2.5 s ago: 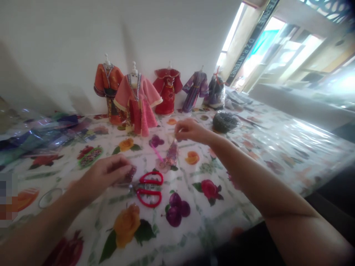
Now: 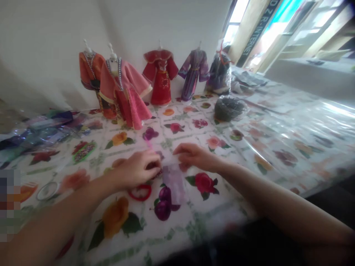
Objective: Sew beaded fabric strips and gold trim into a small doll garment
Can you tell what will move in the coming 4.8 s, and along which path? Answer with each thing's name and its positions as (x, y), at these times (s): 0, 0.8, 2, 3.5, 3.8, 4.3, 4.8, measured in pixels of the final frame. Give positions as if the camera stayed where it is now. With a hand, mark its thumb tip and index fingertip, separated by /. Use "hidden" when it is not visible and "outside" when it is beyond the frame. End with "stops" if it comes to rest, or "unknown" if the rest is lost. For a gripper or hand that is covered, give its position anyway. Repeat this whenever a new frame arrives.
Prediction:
cream waistband with lilac fabric strips: (172, 177) (177, 160) (183, 159) (173, 157) stops
small patterned fabric strip with lilac back: (155, 166) (166, 153) (191, 150) (186, 157) (186, 158) (185, 161) (186, 157)
left hand: (159, 169)/(158, 173) (166, 149)/(164, 154) (186, 144)/(189, 141) (181, 175)/(183, 177) (180, 176)/(185, 170) (180, 177)/(187, 169) (184, 173)/(189, 169)
right hand: (178, 159)/(176, 157) (191, 142)/(187, 136) (192, 148)/(191, 148) (188, 152)/(190, 151) (186, 153)/(188, 151) (185, 155)/(188, 154) (185, 152)/(189, 150)

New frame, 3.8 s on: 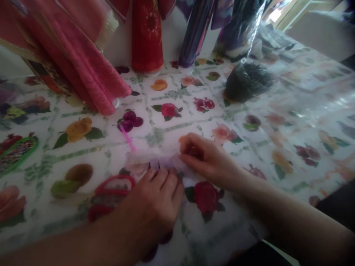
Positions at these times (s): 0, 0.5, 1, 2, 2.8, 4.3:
left hand: (171, 194)/(180, 180) (172, 195)/(183, 179) (178, 196)/(186, 183) (182, 194)/(187, 181) (182, 195)/(195, 182) (180, 197)/(192, 180)
right hand: (183, 156)/(186, 155) (181, 159)/(185, 158) (181, 157)/(187, 154) (185, 151)/(193, 149) (182, 157)/(188, 156) (183, 157)/(185, 156)

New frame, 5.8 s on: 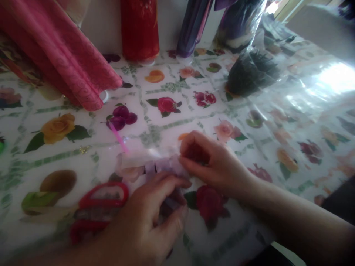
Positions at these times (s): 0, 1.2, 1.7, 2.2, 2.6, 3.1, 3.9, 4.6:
left hand: (186, 206)/(191, 183) (187, 204)/(192, 186) (185, 204)/(190, 207) (189, 215)/(197, 198) (188, 205)/(193, 194) (191, 201)/(192, 190) (190, 199)/(188, 189) (190, 197)/(188, 190)
right hand: (184, 160)/(187, 157) (184, 157)/(186, 152) (183, 160)/(188, 154) (184, 162)/(188, 156) (183, 164)/(183, 160) (182, 162)/(183, 160) (183, 163)/(182, 161) (182, 163)/(179, 162)

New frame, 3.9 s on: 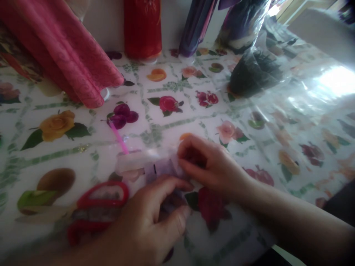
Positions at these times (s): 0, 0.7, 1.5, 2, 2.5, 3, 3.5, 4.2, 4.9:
right hand: (185, 163)/(184, 161) (183, 163)/(180, 162) (187, 162)/(179, 160) (188, 159)/(181, 154) (190, 159)/(180, 160) (188, 159)/(175, 161) (188, 159)/(180, 157) (182, 152)/(177, 143) (181, 145)/(176, 136)

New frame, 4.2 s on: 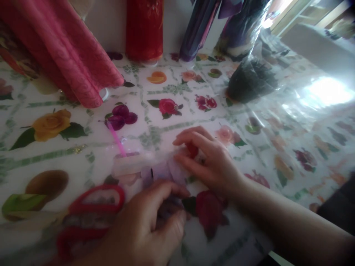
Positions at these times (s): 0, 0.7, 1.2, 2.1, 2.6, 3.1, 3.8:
cream waistband with lilac fabric strips: (154, 171) (155, 171) (154, 172) (152, 173) (171, 172) (135, 182) outside
small patterned fabric strip with lilac back: (176, 171) (176, 173) (175, 175) (174, 176) (190, 180) (197, 222) outside
left hand: (190, 207)/(190, 197) (189, 205)/(186, 197) (190, 213)/(188, 205) (187, 212)/(186, 202) (201, 229)/(198, 216) (165, 172)/(170, 178) (173, 220)/(169, 220)
right hand: (180, 156)/(176, 146) (180, 148)/(175, 139) (177, 153)/(173, 143) (175, 164)/(179, 164) (186, 151)/(195, 147) unknown

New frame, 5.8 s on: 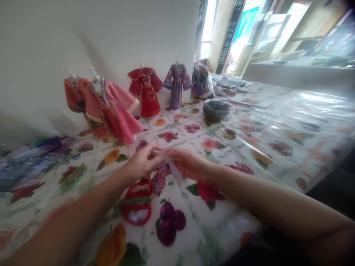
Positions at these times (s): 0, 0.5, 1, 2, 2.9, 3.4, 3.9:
cream waistband with lilac fabric strips: (161, 170) (158, 164) (163, 161) (163, 158) (164, 160) stops
small patterned fabric strip with lilac back: (175, 171) (171, 165) (175, 166) (176, 166) (174, 172) (176, 172) (177, 174)
left hand: (166, 155)/(163, 149) (160, 153)/(158, 155) (163, 155)/(162, 157) (165, 155)/(160, 163) (167, 163)/(166, 166) (166, 164)/(171, 162) (168, 167)/(173, 164)
right hand: (167, 153)/(161, 155) (168, 151)/(166, 155) (170, 152)/(170, 160) (169, 154)/(165, 154) (167, 160)/(165, 161) (168, 160)/(166, 161) (168, 164)/(167, 165)

